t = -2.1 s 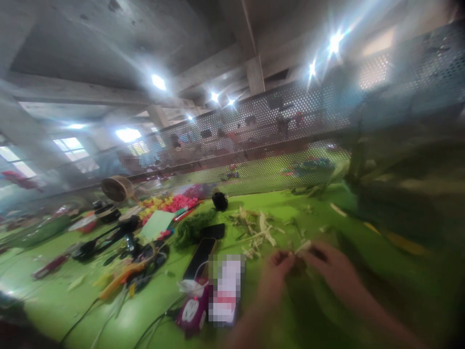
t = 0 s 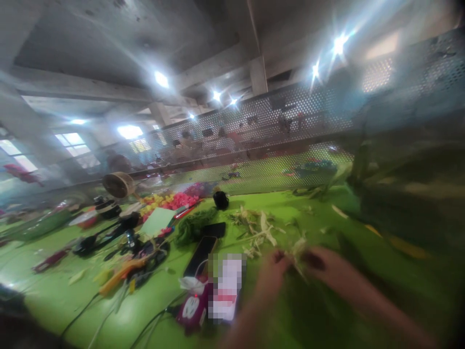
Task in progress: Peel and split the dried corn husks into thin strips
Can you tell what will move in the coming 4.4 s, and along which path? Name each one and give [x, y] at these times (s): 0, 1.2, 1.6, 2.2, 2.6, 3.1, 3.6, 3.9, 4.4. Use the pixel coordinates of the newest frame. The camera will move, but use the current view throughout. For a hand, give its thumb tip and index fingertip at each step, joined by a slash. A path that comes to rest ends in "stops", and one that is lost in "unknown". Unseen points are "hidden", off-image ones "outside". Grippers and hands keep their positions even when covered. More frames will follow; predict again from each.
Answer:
pale green corn husk strips: [297, 255] [293, 255] [303, 265] [294, 255] [304, 265] [295, 253] [305, 266] [301, 259] [297, 255]
left hand: [294, 258]/[294, 263] [291, 253]/[288, 256] [301, 273]/[303, 273] [292, 256]/[288, 258] [305, 279]/[307, 276] [292, 256]/[288, 257] [304, 279]/[307, 277] [299, 261]/[293, 260] [296, 256]/[293, 259]

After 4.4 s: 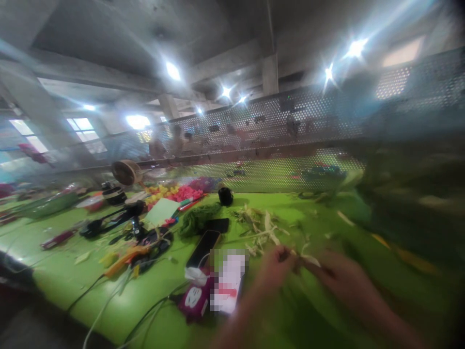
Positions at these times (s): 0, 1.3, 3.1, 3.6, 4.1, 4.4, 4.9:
pale green corn husk strips: [302, 257] [281, 246] [290, 251] [296, 250] [302, 254] [307, 253] [303, 257]
left hand: [301, 258]/[297, 260] [281, 241]/[279, 245] [290, 251]/[288, 253] [299, 257]/[295, 259] [308, 263]/[304, 263] [305, 257]/[305, 263] [308, 269]/[305, 268]

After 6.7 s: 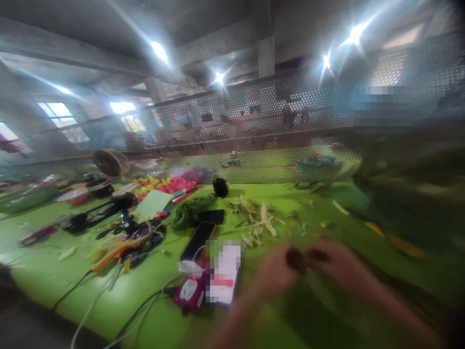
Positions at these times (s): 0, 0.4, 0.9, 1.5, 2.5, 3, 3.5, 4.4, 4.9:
pale green corn husk strips: [303, 260] [311, 266] [296, 245] [294, 256] [299, 253] [295, 251] [300, 255] [304, 258] [301, 253]
left hand: [301, 270]/[301, 266] [308, 274]/[298, 261] [296, 249]/[285, 243] [291, 256]/[295, 253] [286, 254]/[295, 256] [295, 250]/[289, 252] [299, 246]/[294, 252] [298, 263]/[301, 256] [295, 259]/[296, 255]

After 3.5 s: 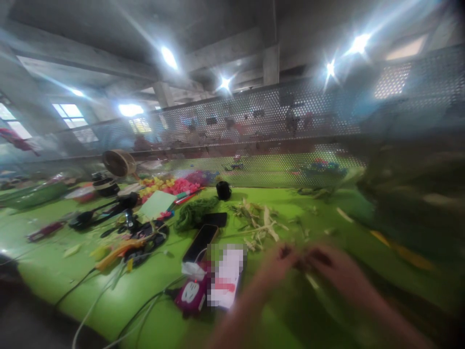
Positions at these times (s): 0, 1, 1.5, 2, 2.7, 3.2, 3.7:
left hand: [303, 253]/[297, 259] [301, 270]/[304, 263] [298, 266]/[299, 262] [298, 270]/[297, 262] [296, 260]/[300, 259] [303, 256]/[303, 258] [306, 256]/[301, 257]
right hand: [309, 256]/[307, 262] [309, 258]/[301, 255] [309, 264]/[308, 267] [306, 264]/[302, 265] [308, 251]/[304, 261] stops

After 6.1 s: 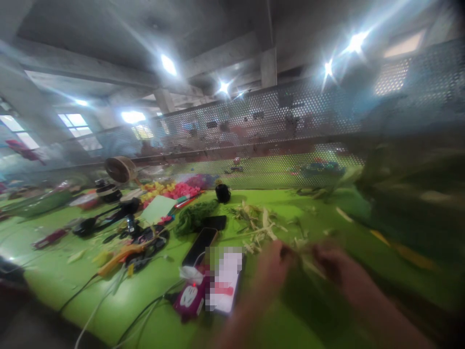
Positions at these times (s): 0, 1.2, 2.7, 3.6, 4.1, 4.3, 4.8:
pale green corn husk strips: [304, 254] [301, 253] [296, 252] [300, 266] [301, 269] [301, 271] [299, 265]
left hand: [289, 254]/[291, 257] [297, 253]/[297, 259] [292, 261]/[291, 255] [294, 261]/[297, 256] [298, 255]/[299, 258] stops

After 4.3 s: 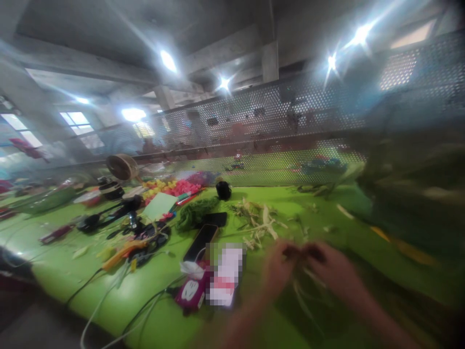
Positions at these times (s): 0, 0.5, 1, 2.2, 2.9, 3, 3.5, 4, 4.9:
pale green corn husk strips: [300, 267] [298, 261] [297, 245] [299, 249] [302, 247] [305, 245] [303, 248] [307, 257] [303, 254]
left hand: [301, 254]/[300, 254] [300, 252]/[298, 252] [289, 242]/[285, 244] [293, 244]/[286, 248] [299, 250]/[293, 242] [304, 255]/[295, 245] [304, 260]/[299, 256] [306, 264]/[304, 262] [307, 267]/[305, 264]
right hand: [307, 256]/[302, 256] [306, 253]/[301, 252] [309, 250]/[310, 258] [306, 249]/[311, 260] [301, 253]/[305, 260] [306, 248]/[308, 253] [307, 248]/[309, 255] unknown

